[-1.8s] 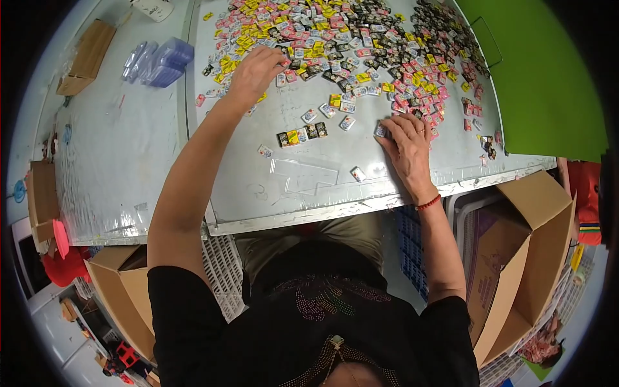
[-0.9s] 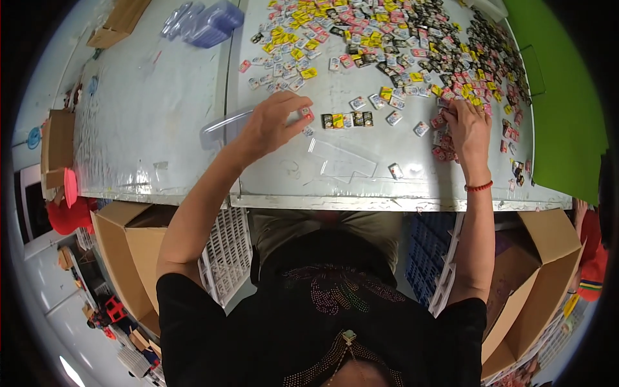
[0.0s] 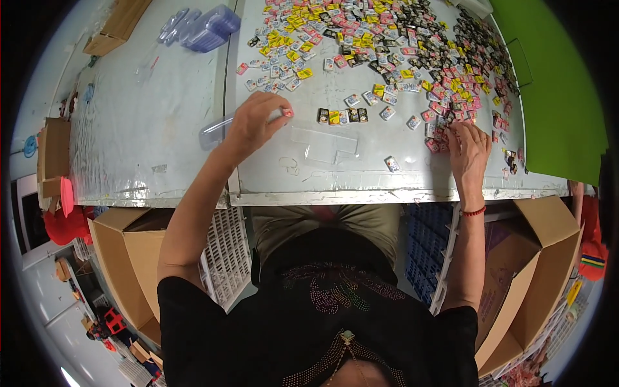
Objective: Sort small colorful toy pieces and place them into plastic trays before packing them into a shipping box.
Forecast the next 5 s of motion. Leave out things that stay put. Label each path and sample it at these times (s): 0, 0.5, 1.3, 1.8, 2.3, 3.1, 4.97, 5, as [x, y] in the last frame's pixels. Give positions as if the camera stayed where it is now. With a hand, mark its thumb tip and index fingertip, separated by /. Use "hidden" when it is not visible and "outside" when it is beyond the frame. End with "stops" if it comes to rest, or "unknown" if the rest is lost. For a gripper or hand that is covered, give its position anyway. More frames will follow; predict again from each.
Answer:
row of black and white toy tiles: [343, 116] [343, 116] [343, 116] [343, 116] [346, 116] [348, 117] [334, 150] [335, 150]
yellow toy tile: [334, 117] [334, 117] [334, 117] [334, 117] [336, 117] [338, 119] [323, 150] [323, 150]
pink toy tile: [287, 112] [320, 112] [320, 112] [316, 115] [317, 117] [319, 120] hidden hidden
left hand: [287, 118]/[287, 107] [314, 134]/[312, 110] [319, 154]/[318, 136] [316, 128]/[321, 106] [322, 126]/[327, 107] [332, 129]/[335, 109] [321, 156]/[317, 147] [322, 157]/[317, 148]
right hand: [452, 133]/[455, 125] [451, 148]/[454, 142] [432, 149]/[436, 141] [379, 128]/[381, 124] [385, 128]/[384, 110] [372, 120]/[372, 105] [358, 160]/[358, 144] [359, 160]/[358, 144]

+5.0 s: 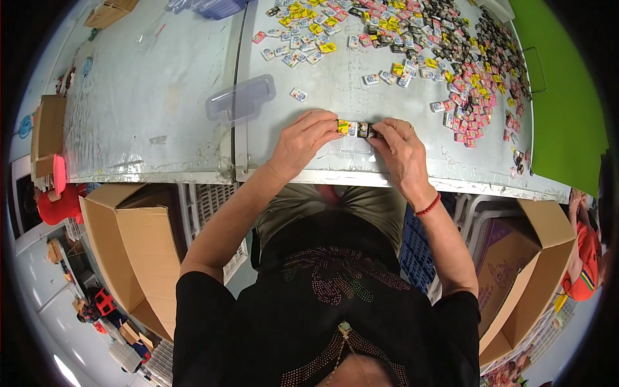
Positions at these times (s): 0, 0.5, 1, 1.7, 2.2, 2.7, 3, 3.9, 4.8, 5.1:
pink toy tile: hidden [378, 131] hidden hidden hidden hidden hidden [391, 133] stops
black toy tile: hidden hidden hidden hidden hidden hidden hidden hidden [464, 110] [449, 112]
left hand: [337, 135]/[334, 125] [323, 142]/[323, 123] [325, 140]/[330, 129] [328, 136]/[332, 124] [328, 137]/[332, 126] [327, 165]/[332, 130] [344, 174]/[352, 126] [418, 116]/[431, 107] [430, 116]/[439, 103] [426, 113]/[436, 98]
right hand: [375, 142]/[377, 126] [377, 144]/[380, 131] [378, 144]/[378, 130] [378, 146]/[378, 131] [377, 147]/[378, 131] [374, 151]/[378, 130] [366, 164]/[378, 134] [442, 133]/[447, 117] [463, 115]/[469, 105] [452, 116]/[456, 108]

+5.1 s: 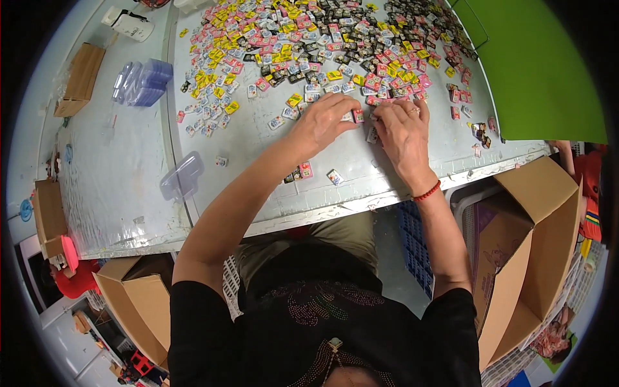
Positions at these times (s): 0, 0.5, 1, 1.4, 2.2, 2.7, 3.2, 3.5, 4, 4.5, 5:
yellow toy tile: hidden hidden hidden hidden [273, 173] [273, 173] [273, 173] [273, 173] [277, 182] [284, 179] [283, 186]
white toy tile: [347, 116] [338, 121] [350, 118] [346, 112] [301, 157] [275, 186] [276, 184] [276, 183] hidden hidden hidden
pink toy tile: [358, 116] [359, 115] [360, 118] [355, 111] [286, 186] stops
black toy tile: [375, 117] [373, 117] [374, 118] [368, 121] [294, 185] [295, 184] [294, 184] [295, 184] [296, 183] hidden hidden
left hand: [352, 127]/[356, 108] [344, 131]/[344, 114] [356, 127]/[359, 109] [352, 120]/[353, 106] [282, 198]/[286, 189] [287, 195]/[279, 191] [284, 196]/[278, 190] [284, 195]/[278, 189] [281, 194]/[275, 190] [283, 190]/[279, 178] [286, 190]/[284, 176]
right hand: [380, 120]/[380, 111] [379, 129]/[380, 118] [376, 128]/[379, 118] [374, 126]/[372, 117] [304, 193]/[299, 185] [304, 192]/[300, 183] [312, 197]/[300, 186] [308, 196]/[300, 186] stops

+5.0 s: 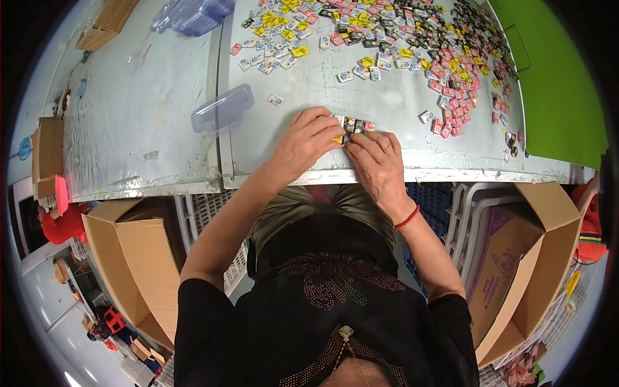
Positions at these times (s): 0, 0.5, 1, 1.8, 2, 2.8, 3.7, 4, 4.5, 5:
clear plastic tray: [346, 133] [367, 140] [362, 139] [354, 137] [354, 137] [349, 128] [345, 127] [344, 128] stops
yellow toy tile: [339, 139] [389, 137] [368, 128] [367, 129] [367, 129] [377, 129] [377, 125] stops
pink toy tile: [310, 119] [311, 116] [307, 120] [307, 120] [307, 120] [321, 111] [319, 108] hidden hidden hidden
pink toy tile: [369, 127] hidden hidden [357, 127] [357, 127] [369, 126] stops
white toy tile: hidden hidden hidden hidden [323, 138] [333, 131] [334, 127] [334, 131] stops
left hand: [337, 146]/[341, 130] [362, 162]/[373, 130] [355, 159]/[360, 127] [349, 140]/[349, 114] [305, 117]/[301, 104] [320, 114]/[311, 97] [332, 137]/[332, 120] [333, 134]/[330, 124] [331, 132]/[330, 126] [332, 133]/[337, 114]
right hand: [357, 154]/[353, 141] [391, 138]/[390, 127] [374, 127]/[378, 120] [386, 131]/[388, 119] [400, 125]/[403, 117] [386, 123]/[388, 113] [345, 148]/[344, 129] [344, 148]/[345, 130] [343, 148]/[344, 130] [350, 137]/[354, 119]

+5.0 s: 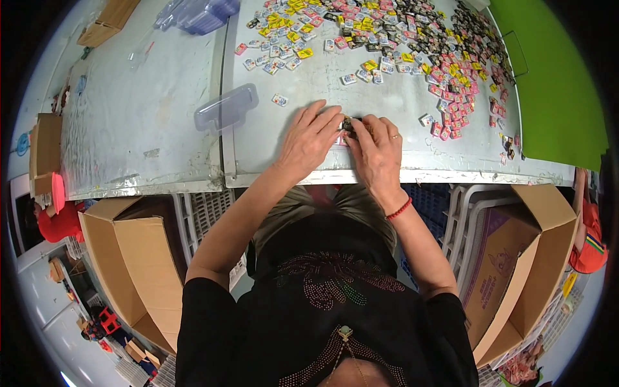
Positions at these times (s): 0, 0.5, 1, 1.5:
clear plastic tray: [345, 133] [348, 131] [361, 132] [350, 134]
pink toy tile: [341, 139] [347, 137] [360, 138] [350, 142]
left hand: [335, 134]/[340, 116] [324, 126]/[324, 105] [326, 116]/[321, 105] [298, 124]/[283, 102]
right hand: [353, 138]/[356, 121] [377, 129]/[378, 115] [394, 119]/[395, 110] [384, 120]/[385, 112]

